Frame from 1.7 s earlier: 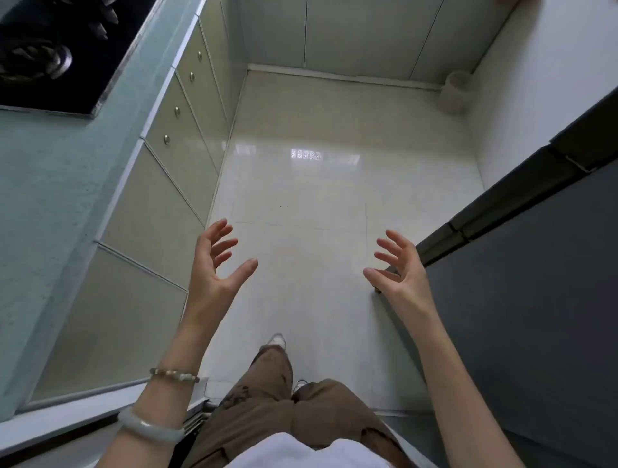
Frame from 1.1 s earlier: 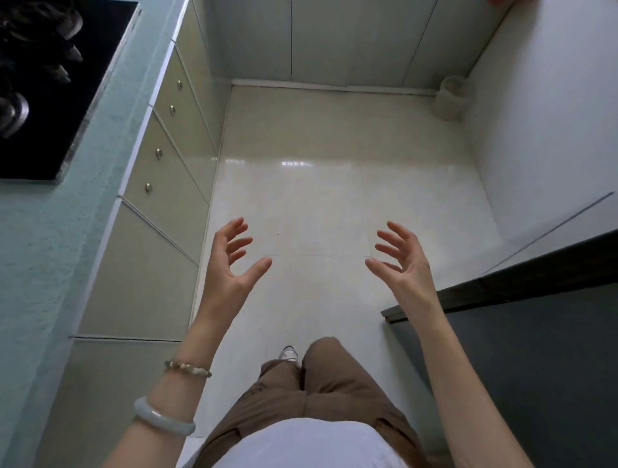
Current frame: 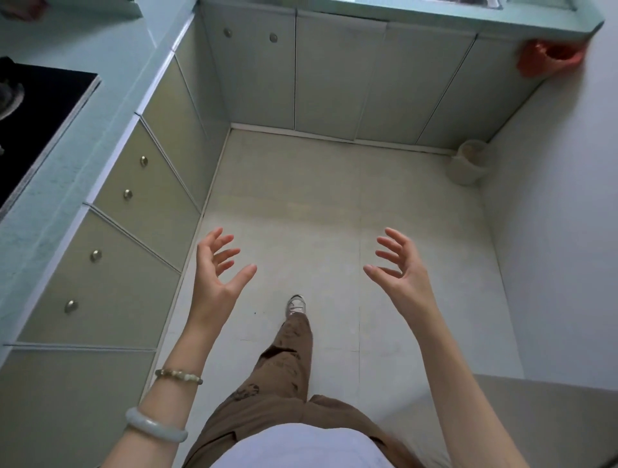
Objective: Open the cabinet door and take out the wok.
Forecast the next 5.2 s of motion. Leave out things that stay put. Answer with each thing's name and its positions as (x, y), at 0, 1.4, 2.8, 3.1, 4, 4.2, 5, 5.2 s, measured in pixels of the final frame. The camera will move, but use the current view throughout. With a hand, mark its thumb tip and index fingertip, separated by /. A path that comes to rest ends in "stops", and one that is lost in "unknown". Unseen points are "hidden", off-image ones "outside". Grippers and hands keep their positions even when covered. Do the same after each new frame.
olive cabinet door with two round vents: (111, 285) (111, 285) (111, 285) (111, 285) (111, 285) (111, 285) (123, 287) (128, 285)
left hand: (255, 265)/(227, 226) (226, 123)/(183, 125) (159, 171)/(100, 183) (177, 184)/(128, 194) (202, 248)/(173, 258) (191, 246)/(163, 257) (92, 212)/(73, 212) (100, 212)/(78, 211)
right hand: (366, 264)/(385, 228) (255, 77)/(235, 52) (180, 137)/(136, 102) (193, 154)/(154, 127) (211, 222)/(190, 206) (204, 218)/(182, 202) (141, 204)/(112, 184) (142, 203)/(112, 186)

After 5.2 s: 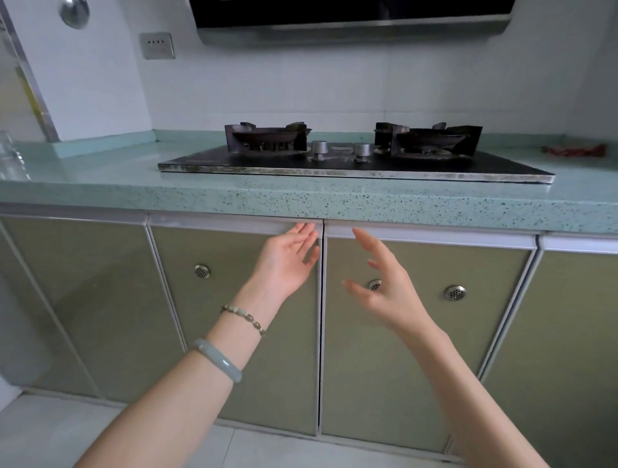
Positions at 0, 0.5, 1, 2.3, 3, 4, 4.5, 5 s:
olive cabinet door with two round vents: (246, 333) (228, 365) (159, 390) (145, 366) stops
olive cabinet door with two round vents: (413, 340) (413, 340) (413, 340) (413, 340) (409, 338) (508, 440) (579, 448) (595, 439)
left hand: (309, 239)/(308, 223) (236, 293)/(250, 275) (13, 350)/(28, 332) (121, 334)/(89, 292) (345, 322)/(322, 289) outside outside outside
right hand: (345, 285)/(352, 231) (270, 307)/(258, 250) (99, 365)/(50, 323) (272, 318)/(240, 285) (329, 282)/(326, 269) outside outside outside

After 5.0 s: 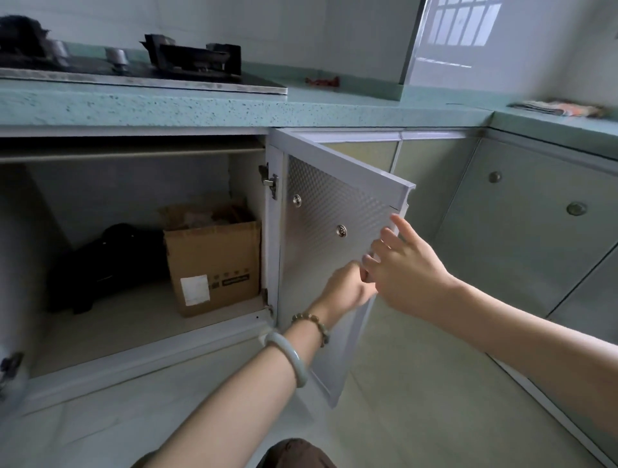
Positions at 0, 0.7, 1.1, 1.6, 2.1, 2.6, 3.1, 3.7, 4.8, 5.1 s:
olive cabinet door with two round vents: (330, 261) (317, 248) stops
black wok with long handle: (108, 261) (108, 261) (108, 261) (108, 261) (105, 265) (92, 284) (96, 288) (106, 293) (93, 320) (99, 335)
left hand: (373, 282)/(370, 288) (74, 309)/(92, 313) (21, 300)/(39, 305) (72, 291)/(75, 300) (99, 297)/(102, 298) (122, 324)/(127, 318) (69, 321)/(70, 327) (69, 330)/(70, 335) (55, 401)/(45, 404) (65, 424)/(55, 423)
right hand: (393, 274)/(389, 269) (215, 283)/(218, 277) (133, 280)/(136, 281) (105, 282)/(114, 286) (113, 293)/(117, 295) (104, 321)/(108, 322) (120, 324)/(129, 325) (146, 324)/(148, 324) (206, 361)/(211, 356) (222, 369)/(224, 366)

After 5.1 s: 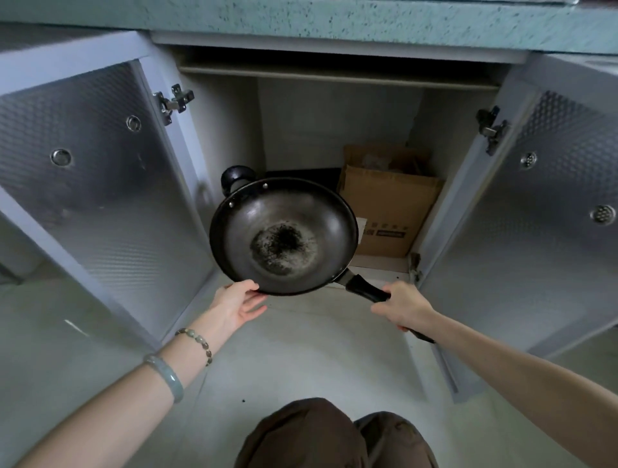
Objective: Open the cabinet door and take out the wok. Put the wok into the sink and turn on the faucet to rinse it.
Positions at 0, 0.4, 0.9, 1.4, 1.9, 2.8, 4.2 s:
black wok with long handle: (284, 236) (273, 212) (203, 31) outside hidden hidden hidden
left hand: (259, 290)/(254, 286) (238, 284)/(236, 275) (105, 198)/(103, 169) unknown
right hand: (376, 309)/(378, 307) (386, 299)/(390, 298) (587, 166)/(590, 160) unknown

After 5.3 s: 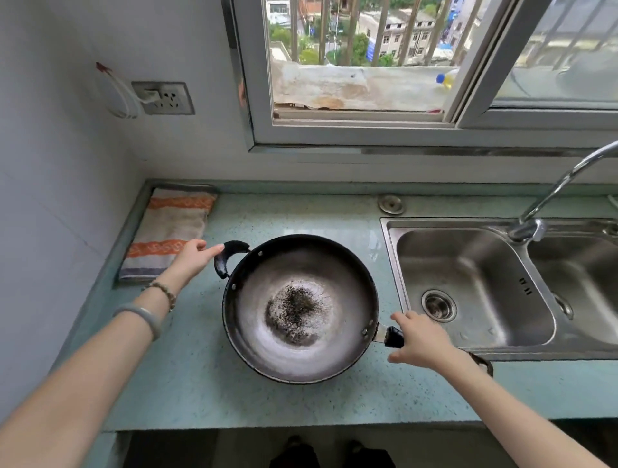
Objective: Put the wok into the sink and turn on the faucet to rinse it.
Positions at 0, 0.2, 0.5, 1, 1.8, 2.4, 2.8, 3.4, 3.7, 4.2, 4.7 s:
black wok with long handle: (300, 309) (296, 306) (294, 306) (292, 305) (453, 315) outside outside outside outside outside outside
left hand: (224, 243)/(207, 244) (225, 247)/(220, 258) (222, 255)/(222, 262) (237, 238)/(234, 244) (336, 218)/(334, 224) (521, 263)/(521, 268) (549, 263)/(547, 268) (556, 263)/(556, 268) (549, 265)/(556, 269) (533, 269)/(519, 274) (524, 275)/(513, 278)
right hand: (385, 355)/(390, 313) (391, 347)/(394, 316) (399, 347)/(397, 330) (386, 374)/(391, 361) (537, 391)/(541, 386) outside outside outside outside outside outside

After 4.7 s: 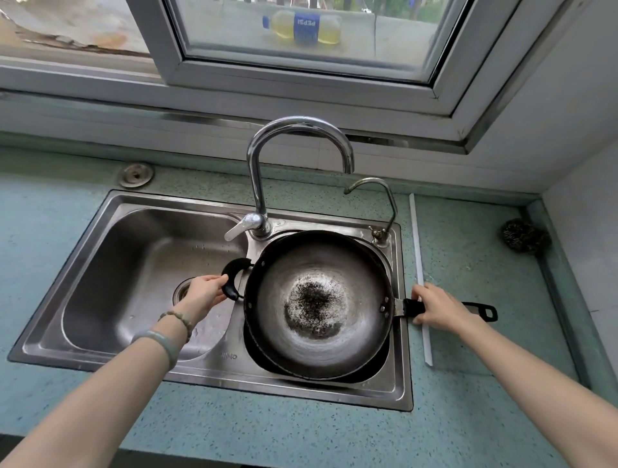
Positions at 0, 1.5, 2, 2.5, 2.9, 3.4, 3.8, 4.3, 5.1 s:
curved chrome faucet spout: (292, 124) (281, 146) stops
left hand: (227, 277)/(227, 279) (234, 234)/(234, 231) (236, 235)/(233, 234) (238, 233)/(235, 231) (238, 233)/(235, 231) (234, 235)/(233, 233) (234, 234)/(234, 233) (235, 235)/(235, 233) (228, 278)/(224, 278)
right hand: (411, 322)/(415, 301) (318, 207)/(323, 194) (307, 217)/(313, 202) (309, 216)/(314, 200) (308, 217)/(313, 202) (308, 217)/(314, 202) (308, 218)/(313, 202) (309, 218)/(314, 202) (359, 273)/(349, 267)

